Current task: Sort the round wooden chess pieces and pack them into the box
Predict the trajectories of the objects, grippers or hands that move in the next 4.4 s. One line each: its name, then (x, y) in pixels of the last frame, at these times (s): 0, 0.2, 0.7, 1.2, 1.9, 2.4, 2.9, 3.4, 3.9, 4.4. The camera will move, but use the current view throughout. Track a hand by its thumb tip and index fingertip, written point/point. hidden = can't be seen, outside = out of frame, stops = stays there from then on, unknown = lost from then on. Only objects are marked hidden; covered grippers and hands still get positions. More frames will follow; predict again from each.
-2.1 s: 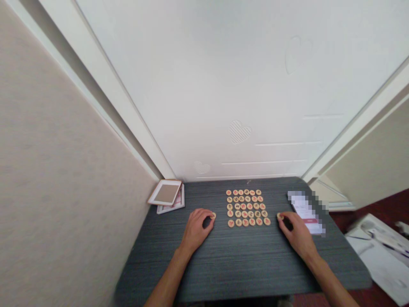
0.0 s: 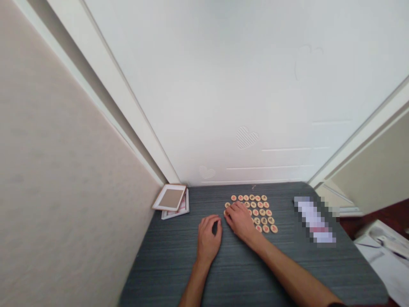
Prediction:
round wooden chess piece: (233, 198) (233, 198) (234, 197) (232, 195) (214, 205) (227, 221) stops
round wooden chess piece: (264, 198) (264, 198) (265, 196) (264, 196) (264, 195) (256, 202) (227, 231) stops
left hand: (220, 224)/(222, 221) (219, 218)/(221, 216) (234, 197)/(234, 195) (234, 195)/(235, 194) (215, 209)/(217, 208) (228, 224)/(229, 223) (222, 225)/(225, 224) (227, 230)/(228, 225) (228, 230)/(228, 224) (243, 197)/(244, 194)
right hand: (225, 214)/(225, 217) (243, 202)/(242, 202) (268, 200)/(262, 198) (272, 202)/(268, 201) (266, 199)/(264, 198) (259, 205)/(258, 202) (229, 238)/(227, 236) (259, 212)/(257, 209) (258, 196)/(255, 195) (252, 197)/(250, 193)

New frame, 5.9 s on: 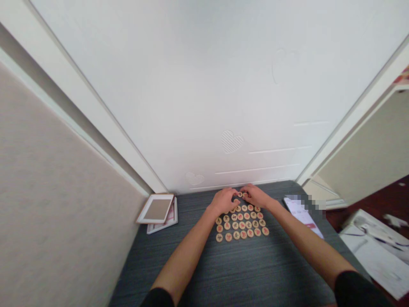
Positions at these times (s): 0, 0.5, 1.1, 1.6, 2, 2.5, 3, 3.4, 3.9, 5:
round wooden chess piece: (236, 201) (217, 195) (209, 227) (201, 230) (195, 232) (200, 229) (212, 233) (213, 231) (213, 231) hidden
round wooden chess piece: (240, 194) (234, 195) (204, 202) (191, 223) (198, 230) hidden hidden hidden hidden hidden
left hand: (238, 202)/(238, 196) (217, 197)/(220, 194) (210, 233)/(213, 231) (188, 234)/(190, 228) (193, 242)/(198, 235) (199, 242)/(204, 229) (202, 249)/(213, 235) (207, 256)/(213, 244) (209, 255)/(214, 243) (234, 269)/(234, 246)
right hand: (244, 197)/(240, 193) (237, 197)/(233, 195) (209, 203)/(205, 201) (197, 220)/(193, 221) (203, 250)/(195, 240) (239, 247)/(231, 240) (215, 267)/(205, 255) (233, 263)/(223, 255) (271, 243)/(267, 232) (258, 258)/(252, 240)

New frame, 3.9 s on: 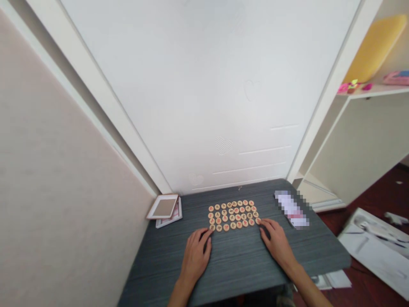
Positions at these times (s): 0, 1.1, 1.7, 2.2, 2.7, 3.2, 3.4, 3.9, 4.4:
left hand: (208, 241)/(213, 231) (230, 251)/(229, 231) (243, 250)/(241, 231) (227, 237)/(218, 210) (224, 234)/(220, 206) (230, 233)/(227, 204) (232, 234)/(228, 204) (233, 234)/(230, 202) (230, 228)/(225, 202)
right hand: (263, 230)/(260, 222) (251, 243)/(246, 227) (249, 244)/(242, 230) (250, 237)/(248, 211) (248, 231)/(238, 203) (246, 231)/(237, 204) (244, 233)/(235, 205) (241, 232)/(233, 204) (242, 228)/(235, 202)

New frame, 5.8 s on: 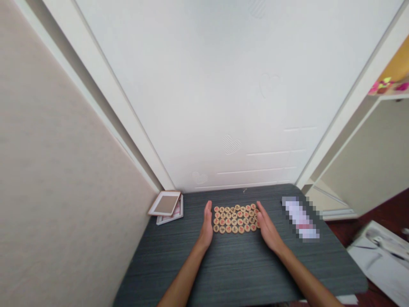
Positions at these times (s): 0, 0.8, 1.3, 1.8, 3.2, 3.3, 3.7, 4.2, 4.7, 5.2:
left hand: (207, 211)/(209, 202) (236, 240)/(227, 209) (238, 197)/(243, 204) (245, 194)/(250, 202) (234, 244)/(228, 210) (237, 238)/(230, 207) (232, 239)/(225, 205) (233, 240)/(227, 205) (235, 236)/(228, 205) (200, 217)/(198, 203)
right hand: (258, 215)/(257, 202) (257, 237)/(258, 213) (249, 243)/(244, 241) (253, 235)/(248, 229) (262, 213)/(258, 205) (262, 212)/(258, 205) (261, 212)/(257, 205) (251, 236)/(252, 205) (246, 236)/(246, 205) (263, 235)/(265, 214)

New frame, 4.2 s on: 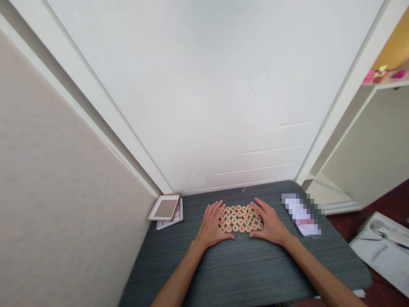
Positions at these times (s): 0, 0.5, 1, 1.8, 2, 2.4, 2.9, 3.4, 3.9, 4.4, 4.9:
box lid with printed cover: (164, 207) (164, 207) (164, 207) (172, 203) (200, 209) (213, 198) (200, 202) (198, 203) (198, 203) (200, 202) (202, 202)
left hand: (234, 241)/(226, 206) (235, 237)/(227, 206) (199, 220)/(196, 206) (176, 214)/(175, 212) (190, 223)/(191, 221) (194, 209)/(200, 204) (201, 211)/(202, 210) (210, 212)/(210, 208) (205, 222)/(208, 211) (207, 218)/(213, 208) (207, 217)/(212, 207)
right hand: (252, 236)/(251, 205) (246, 236)/(245, 205) (264, 234)/(264, 213) (277, 232)/(276, 227) (278, 231)/(275, 227) (278, 229)/(274, 225) stops

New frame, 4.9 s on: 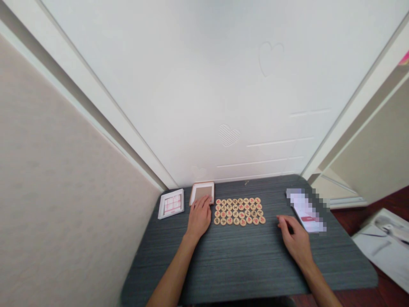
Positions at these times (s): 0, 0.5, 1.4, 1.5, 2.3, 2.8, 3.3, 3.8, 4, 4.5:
white box base with folded paper board: (171, 204) (171, 204) (221, 226) (235, 231) (246, 258) (244, 261) (245, 258) (244, 262) (245, 265) (242, 269)
left hand: (208, 209)/(213, 199) (184, 211)/(182, 203) (236, 243)/(240, 230) (248, 254)/(253, 240) (243, 247)/(243, 239) (241, 245)/(243, 246) (240, 260)/(235, 236) (234, 264)/(236, 239) (233, 255)/(236, 244) (231, 248)/(236, 245)
right hand: (282, 222)/(278, 219) (281, 221)/(278, 219) (267, 227)/(261, 221) (260, 230)/(256, 221) (254, 238)/(252, 233) (250, 241)/(248, 238) (253, 239)/(250, 235) (252, 240)/(249, 235) (252, 242)/(249, 241) (251, 245)/(248, 243)

